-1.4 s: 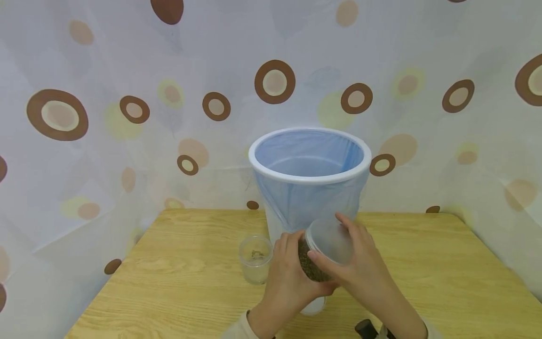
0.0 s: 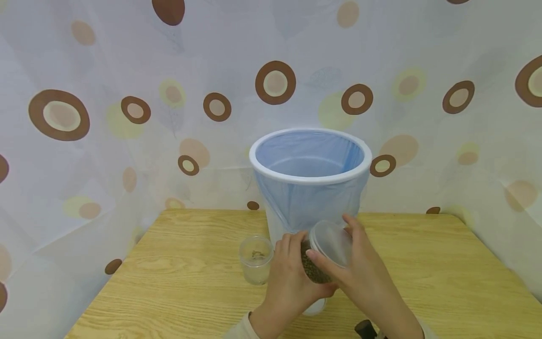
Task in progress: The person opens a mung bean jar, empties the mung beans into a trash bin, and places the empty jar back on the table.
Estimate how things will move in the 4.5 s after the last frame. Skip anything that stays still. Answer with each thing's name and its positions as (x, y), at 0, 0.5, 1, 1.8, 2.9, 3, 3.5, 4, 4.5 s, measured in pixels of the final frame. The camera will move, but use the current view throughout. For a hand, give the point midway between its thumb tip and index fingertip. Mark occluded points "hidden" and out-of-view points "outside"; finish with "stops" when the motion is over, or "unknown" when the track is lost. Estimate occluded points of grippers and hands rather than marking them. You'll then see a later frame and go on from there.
translucent round jar lid: (331, 245) (333, 246) (334, 249) (334, 246) (338, 248) (337, 245) (333, 243) (333, 242) (341, 240)
right hand: (333, 228) (330, 231) (330, 233) (328, 232) (330, 240) (332, 235) (335, 233) (334, 233) (341, 231)

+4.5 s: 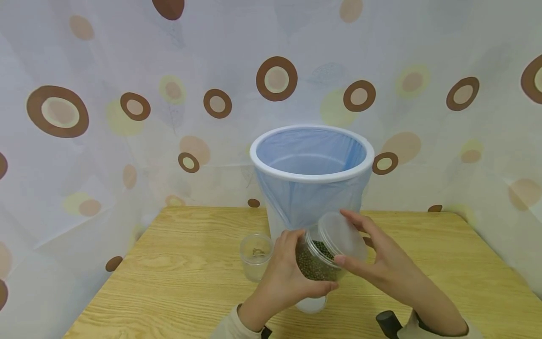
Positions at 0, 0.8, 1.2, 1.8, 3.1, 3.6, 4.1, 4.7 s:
translucent round jar lid: (343, 238) (371, 229) (376, 227) (375, 232) (355, 251) (355, 250) (353, 253) (352, 260)
right hand: (343, 229) (369, 222) (375, 221) (377, 227) (359, 246) (358, 246) (357, 249) (356, 258)

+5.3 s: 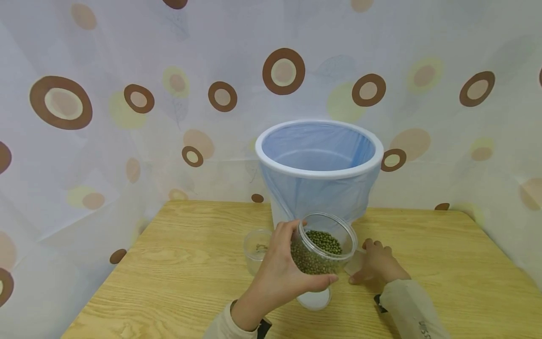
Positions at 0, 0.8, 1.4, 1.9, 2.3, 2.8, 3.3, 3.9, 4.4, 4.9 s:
clear plastic mung bean jar: (322, 247) (320, 246) (310, 243) (309, 243) (310, 244) (311, 244) (310, 245) (308, 244) (294, 240) (253, 211)
left hand: (326, 246) (324, 244) (317, 240) (316, 240) (316, 241) (316, 241) (315, 241) (313, 242) (299, 236) (262, 206)
right hand: (359, 259) (360, 254) (375, 227) (382, 204) (395, 175) (392, 144) (384, 135) (379, 140) stops

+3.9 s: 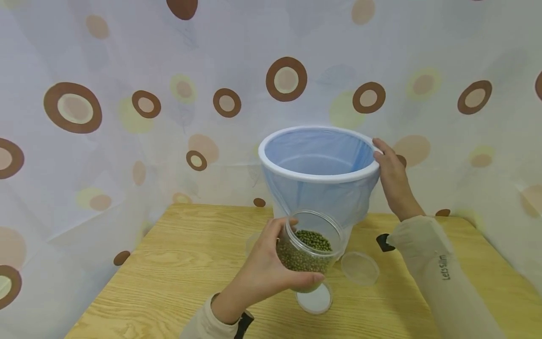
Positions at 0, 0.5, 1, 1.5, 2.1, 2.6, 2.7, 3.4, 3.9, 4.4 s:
clear plastic mung bean jar: (309, 247) (296, 243) (256, 214) (241, 168) (258, 133) (268, 121) (270, 122) (278, 122) (284, 123) (287, 125)
left hand: (314, 245) (301, 238) (265, 208) (252, 169) (267, 138) (275, 127) (276, 127) (284, 128) (289, 128) (292, 129)

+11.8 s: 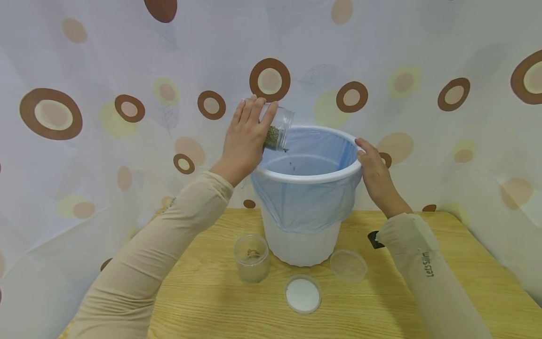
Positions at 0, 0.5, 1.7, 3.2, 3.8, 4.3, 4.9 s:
left hand: (272, 121) (272, 120) (274, 120) (279, 117) (282, 119) (284, 123) (289, 128)

